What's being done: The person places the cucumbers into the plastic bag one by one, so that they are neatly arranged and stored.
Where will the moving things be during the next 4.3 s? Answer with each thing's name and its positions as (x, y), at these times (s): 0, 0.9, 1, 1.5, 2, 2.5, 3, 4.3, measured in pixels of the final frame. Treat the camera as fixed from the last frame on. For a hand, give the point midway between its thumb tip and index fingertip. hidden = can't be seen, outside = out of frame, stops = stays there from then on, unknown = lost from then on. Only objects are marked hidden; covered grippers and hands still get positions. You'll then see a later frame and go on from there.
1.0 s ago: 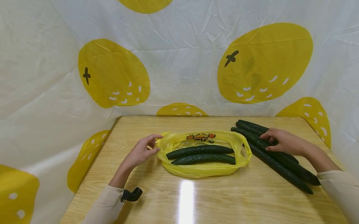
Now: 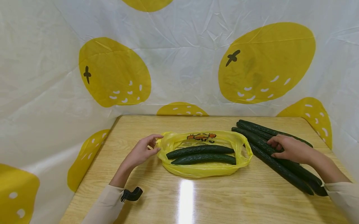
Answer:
dark green cucumber: (284, 158) (285, 157) (285, 157) (283, 156) (283, 153) (280, 147) (274, 141) (234, 123)
right hand: (273, 151) (279, 155) (279, 155) (277, 155) (279, 151) (277, 144) (273, 137) (237, 123)

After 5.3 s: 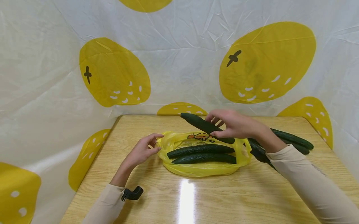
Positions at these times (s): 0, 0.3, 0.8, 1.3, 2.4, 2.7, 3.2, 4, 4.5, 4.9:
dark green cucumber: (207, 128) (205, 133) (202, 139) stops
right hand: (212, 129) (210, 135) (207, 141) (204, 144) (201, 142) (200, 142) (200, 142) (200, 143) (205, 140) (218, 135)

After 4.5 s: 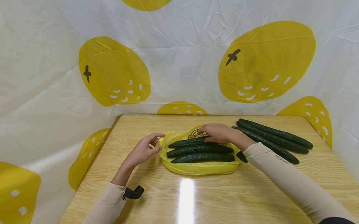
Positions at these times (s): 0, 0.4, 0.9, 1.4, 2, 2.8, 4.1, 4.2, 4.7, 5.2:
dark green cucumber: hidden (273, 161) (273, 161) (273, 161) (273, 161) (273, 161) (272, 161) (271, 161) (271, 161) (269, 154)
right hand: (204, 139) (217, 134) (234, 128) (247, 130) (255, 138) (262, 145) (258, 149) (257, 150) (259, 151) (259, 145)

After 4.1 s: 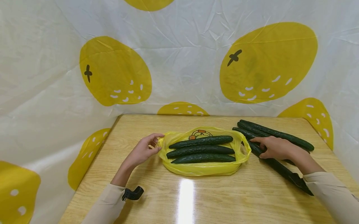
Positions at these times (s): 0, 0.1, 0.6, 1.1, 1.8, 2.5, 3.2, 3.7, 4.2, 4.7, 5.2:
dark green cucumber: (273, 162) (273, 163) (272, 163) (270, 155) (268, 147) (258, 134) (241, 123) (224, 119) (209, 117) (202, 121) (200, 128)
right hand: (259, 151) (258, 151) (260, 152) (260, 146) (260, 140) (252, 129) (236, 121) (222, 118) (210, 117) (202, 121) (199, 127)

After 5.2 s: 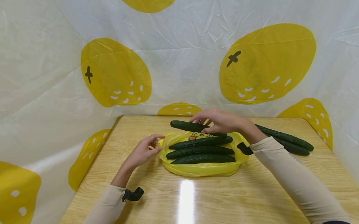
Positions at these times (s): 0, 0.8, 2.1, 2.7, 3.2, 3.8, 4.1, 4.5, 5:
dark green cucumber: (199, 129) (198, 138) stops
right hand: (199, 128) (197, 139) (196, 138) (196, 137) (197, 136) (204, 133) (208, 134) (205, 132) (207, 130)

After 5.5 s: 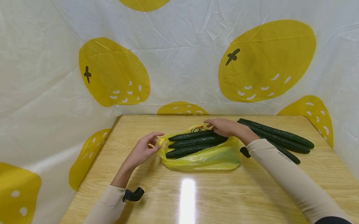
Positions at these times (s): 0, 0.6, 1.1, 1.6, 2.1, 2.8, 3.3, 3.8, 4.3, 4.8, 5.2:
right hand: (212, 126) (227, 126) (228, 130) (232, 133) (234, 138) (251, 133) (264, 138) (269, 139) (268, 139) stops

